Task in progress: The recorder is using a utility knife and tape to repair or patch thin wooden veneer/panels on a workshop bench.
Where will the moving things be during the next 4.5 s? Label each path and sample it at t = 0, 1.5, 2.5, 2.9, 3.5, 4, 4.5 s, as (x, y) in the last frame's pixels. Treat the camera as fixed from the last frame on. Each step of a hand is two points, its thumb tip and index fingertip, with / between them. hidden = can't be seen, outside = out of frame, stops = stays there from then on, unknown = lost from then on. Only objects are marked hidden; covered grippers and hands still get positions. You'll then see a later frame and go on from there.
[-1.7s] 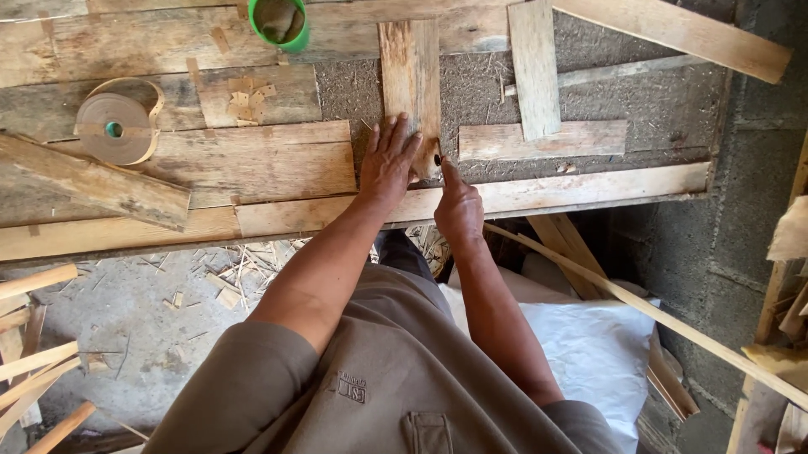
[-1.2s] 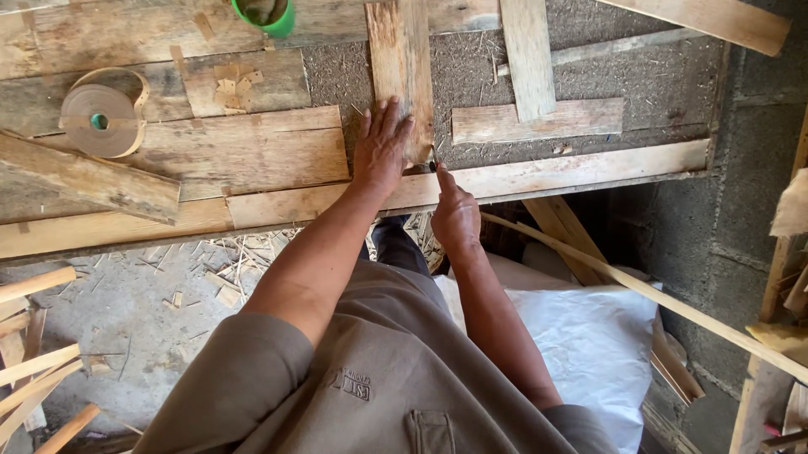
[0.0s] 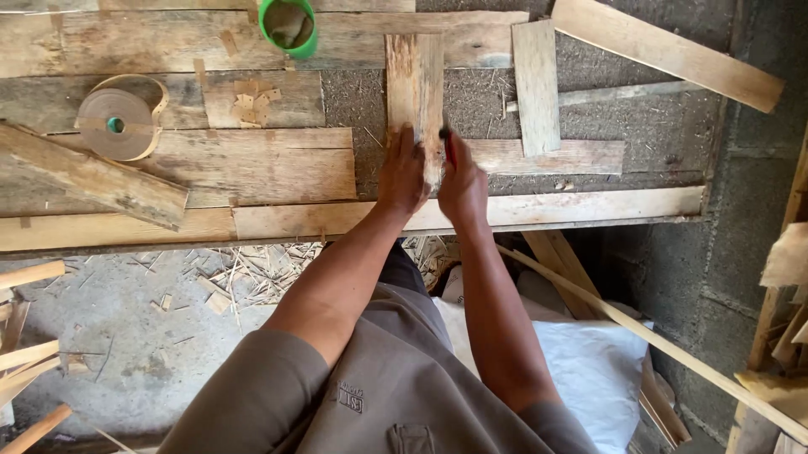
red utility knife: (448, 145) (444, 73) (444, 71) (445, 66) (443, 106) (440, 146) (440, 182)
right hand: (453, 161)/(454, 130) (454, 96)/(452, 58) (451, 94)/(453, 57) (457, 93)/(449, 57) (452, 127)/(447, 96) (451, 168)/(446, 136) (449, 204)/(449, 179)

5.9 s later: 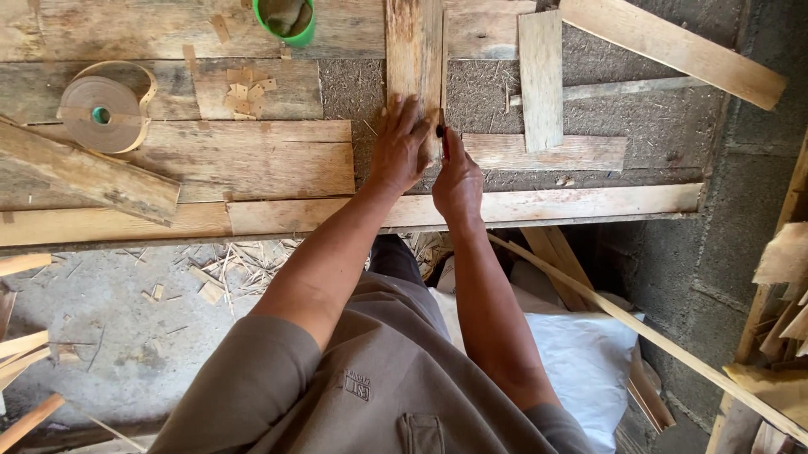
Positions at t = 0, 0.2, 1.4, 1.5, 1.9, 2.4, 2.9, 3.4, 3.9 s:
red utility knife: (443, 141) (451, 143) (441, 145) (439, 146) (438, 157) (437, 166) (436, 185) (440, 136) (438, 139)
right hand: (453, 159)/(454, 130) (458, 163)/(461, 133) (449, 158)/(448, 136) (448, 159)/(448, 140) (450, 173)/(445, 151) (445, 184)/(443, 160) (447, 201)/(444, 174) (447, 152)/(447, 124) (448, 155)/(442, 134)

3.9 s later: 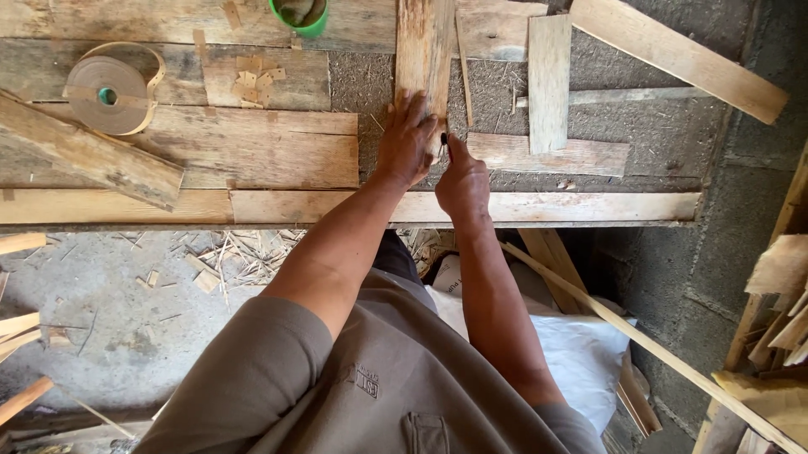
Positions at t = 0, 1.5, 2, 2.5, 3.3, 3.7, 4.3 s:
stained wide veneer piece: (423, 72) (426, 77) (428, 78) (429, 78) (392, 75) stops
red utility knife: (446, 144) (446, 159) (509, 158) (546, 144) stops
thin veneer sliver: (465, 71) (465, 71) (465, 71) (465, 71) (451, 81) (466, 77) (412, 82)
left hand: (429, 154)/(435, 116) (431, 153)/(434, 116) (435, 156)/(438, 120) (421, 144)/(391, 105) (373, 150)/(360, 130) (373, 185)/(365, 173) (366, 223)/(358, 211)
right hand: (455, 159)/(451, 139) (456, 175)/(451, 152) (503, 182)/(506, 148) (507, 133)/(518, 112) (454, 130)/(465, 123) (458, 131)/(462, 129) (426, 134)/(433, 129)

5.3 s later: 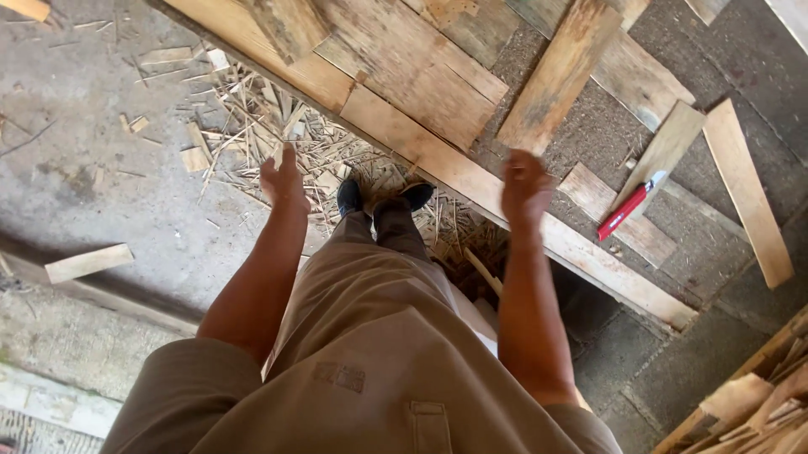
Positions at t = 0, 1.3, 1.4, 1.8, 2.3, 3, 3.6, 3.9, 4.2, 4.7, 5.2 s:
stained wide veneer piece: (559, 76) (559, 76) (559, 76) (559, 76) (559, 76) (560, 76) (566, 92) (560, 134) (541, 140) (557, 92) (555, 93)
left hand: (287, 144)/(273, 157) (394, 187)/(399, 149) (395, 187)/(401, 149) (382, 195)/(384, 167) (334, 205)/(329, 184) (320, 214)/(317, 195) (327, 219)/(327, 199) (418, 181)/(420, 155) (506, 102)/(506, 88) (511, 53)/(516, 41) (518, 42)/(520, 25)
right hand: (510, 157)/(509, 153) (541, 162)/(541, 155) (537, 161)/(536, 155) (408, 167)/(430, 161) (419, 154)/(419, 153) (498, 138)/(549, 121) (539, 149)/(593, 149) (608, 191)/(613, 196) (628, 182)/(638, 172) (676, 143)/(702, 124) (705, 124)/(692, 126)

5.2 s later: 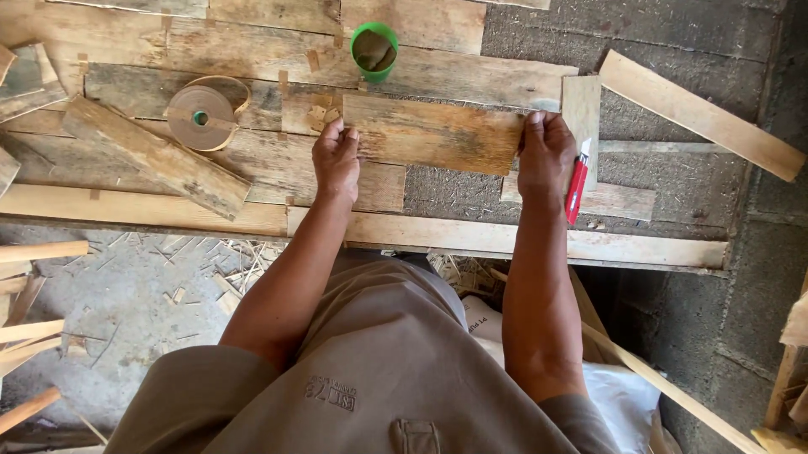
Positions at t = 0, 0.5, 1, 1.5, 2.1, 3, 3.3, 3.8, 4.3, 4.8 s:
stained wide veneer piece: (432, 134) (425, 132) (464, 149) (463, 113) (453, 112) stops
left hand: (356, 130)/(352, 116) (352, 138)/(353, 128) (395, 141)/(395, 132) (359, 145)/(376, 121) (368, 148)/(380, 120) (367, 146)/(383, 119) (366, 146)/(384, 118) (368, 151)/(383, 118) (361, 148)/(377, 119) (364, 140)/(380, 117)
right hand: (534, 113)/(526, 119) (640, 200)/(617, 168) (506, 164)/(519, 162) (505, 118)/(515, 123) (494, 123)/(503, 126) (494, 127)/(520, 126) (493, 134)/(511, 128) (490, 136)/(496, 132) (489, 138)/(505, 125) (490, 134)/(502, 127)

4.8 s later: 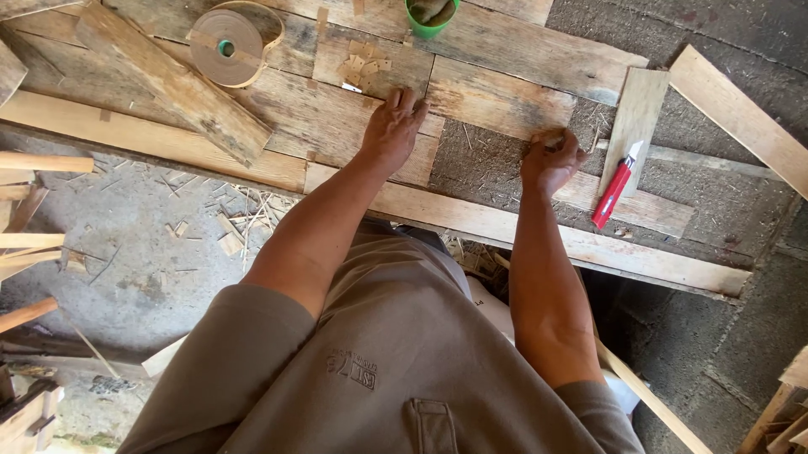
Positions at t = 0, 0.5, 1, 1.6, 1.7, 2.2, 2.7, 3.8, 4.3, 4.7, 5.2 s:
red utility knife: (616, 187) (616, 187) (616, 187) (647, 199) (644, 201) (640, 190) stops
short grey-white veneer piece: (634, 130) (634, 130) (634, 130) (652, 147) (656, 146) (652, 135) stops
pinkish narrow veneer strip: (620, 204) (620, 204) (620, 204) (663, 225) (668, 224) (659, 207) stops
left hand: (401, 124)/(424, 100) (410, 121)/(424, 100) (413, 116)/(423, 107) (419, 112)/(433, 98) (406, 112)/(433, 95) (413, 121)/(425, 103) (380, 169)/(380, 168) (278, 190)/(287, 194) (255, 211)/(260, 221) (252, 206)/(259, 218) (249, 231)/(257, 234)
right hand: (540, 136)/(555, 131) (536, 141)/(563, 129) (572, 156)/(584, 143) (583, 178)/(611, 150) (567, 168)/(592, 134) (571, 187)/(598, 167) (564, 243)/(566, 247) (266, 192)/(268, 138) (235, 220)/(221, 149) (261, 145)/(267, 156) (373, 9)/outside

